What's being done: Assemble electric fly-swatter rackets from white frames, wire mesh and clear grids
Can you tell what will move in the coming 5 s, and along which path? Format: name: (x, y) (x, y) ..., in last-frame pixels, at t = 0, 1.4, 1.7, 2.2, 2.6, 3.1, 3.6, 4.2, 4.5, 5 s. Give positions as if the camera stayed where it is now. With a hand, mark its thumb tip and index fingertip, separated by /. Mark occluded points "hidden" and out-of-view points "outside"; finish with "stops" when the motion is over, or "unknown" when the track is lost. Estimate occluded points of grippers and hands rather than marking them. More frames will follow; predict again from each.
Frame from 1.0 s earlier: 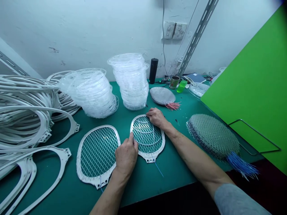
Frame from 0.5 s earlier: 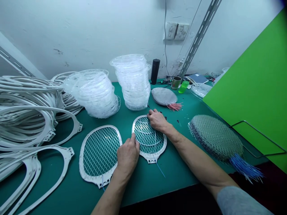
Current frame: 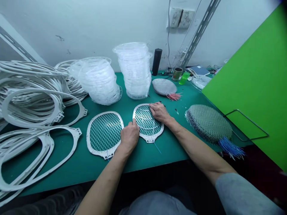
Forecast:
left hand: (136, 125)/(134, 120) (153, 147)/(152, 141) (153, 147)/(152, 141) (153, 148)/(152, 141) (153, 147)/(152, 139) (151, 144)/(151, 137) (151, 144)/(150, 136) (149, 140)/(152, 136) (150, 139)/(152, 137) (151, 137)/(151, 137)
right hand: (149, 108)/(148, 107) (157, 140)/(151, 141) (156, 137)/(150, 139) (154, 137)/(151, 139) (155, 140)/(151, 139) (156, 139)/(151, 136) (156, 128)/(155, 120) (158, 139)/(156, 135) (157, 144)/(154, 146) (156, 146)/(152, 148)

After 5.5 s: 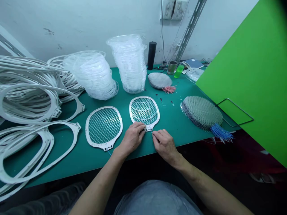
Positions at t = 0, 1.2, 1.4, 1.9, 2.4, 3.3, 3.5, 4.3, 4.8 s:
left hand: (144, 131)/(148, 127) (146, 130)/(149, 127) (146, 130)/(149, 127) (148, 129)/(149, 128) (150, 127)/(149, 127) (150, 126)/(148, 129) (150, 127)/(148, 128) (150, 126)/(148, 128) (144, 131)/(143, 124)
right hand: (154, 135)/(151, 137) (154, 134)/(151, 134) (154, 134)/(150, 135) (153, 135)/(151, 136) (154, 135)/(152, 137) (157, 135)/(154, 139) (157, 135)/(155, 139) (156, 137)/(154, 139) (155, 118)/(154, 113)

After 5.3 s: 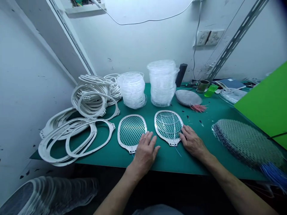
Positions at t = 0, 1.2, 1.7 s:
white racket frame with wire mesh: (169, 126) (181, 129) (181, 129)
white racket frame with wire mesh: (132, 131) (143, 134) (143, 134)
left hand: (157, 146)/(157, 136) (137, 146)/(136, 138) (137, 137)/(138, 131)
right hand: (179, 136)/(177, 130) (151, 140)/(150, 132) (147, 142)/(147, 133)

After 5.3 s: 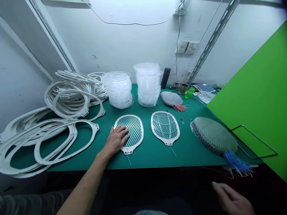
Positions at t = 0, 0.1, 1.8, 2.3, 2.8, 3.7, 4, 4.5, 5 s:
clear plastic oval grid: hidden hidden (111, 76) hidden hidden (130, 132) stops

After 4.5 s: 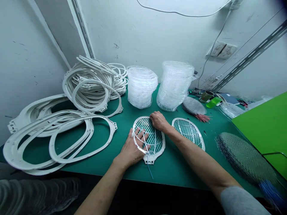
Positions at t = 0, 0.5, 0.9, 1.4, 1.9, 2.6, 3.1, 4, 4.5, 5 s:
left hand: (149, 146)/(149, 134) (149, 146)/(149, 134) (149, 146)/(149, 134) (150, 146)/(149, 134) (150, 146)/(149, 134) (146, 162)/(149, 158) (147, 164)/(149, 160) (149, 169)/(152, 163) (149, 169)/(152, 162) (149, 167)/(153, 157)
right hand: (151, 117)/(150, 118) (151, 117)/(151, 118) (151, 118)/(150, 122) (152, 120)/(149, 121) (150, 122)/(145, 118) (151, 122)/(146, 119) (151, 121)/(146, 119) (153, 157)/(151, 157) (156, 157)/(151, 157) (154, 165)/(154, 163)

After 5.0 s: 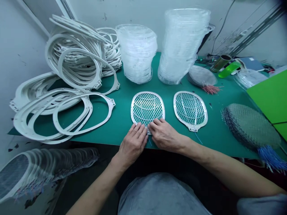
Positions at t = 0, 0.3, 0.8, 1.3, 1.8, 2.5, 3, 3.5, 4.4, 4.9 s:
white racket frame with wire mesh: (191, 110) (191, 110) (191, 110) (191, 110) (191, 110) (182, 109) (175, 110) (176, 110) stops
left hand: (146, 137)/(149, 129) (146, 139)/(150, 130) (141, 108)/(138, 100) (140, 112)/(137, 103) (144, 131)/(145, 122) (177, 128)/(177, 119) (170, 128)/(171, 119) stops
right hand: (151, 135)/(151, 134) (154, 129)/(150, 123) (154, 115)/(156, 105) (155, 118)/(158, 107) (155, 122)/(157, 111) (190, 116)/(193, 109) (186, 117)/(188, 109) (187, 117)/(189, 109) (189, 118)/(188, 112) (190, 119)/(189, 114)

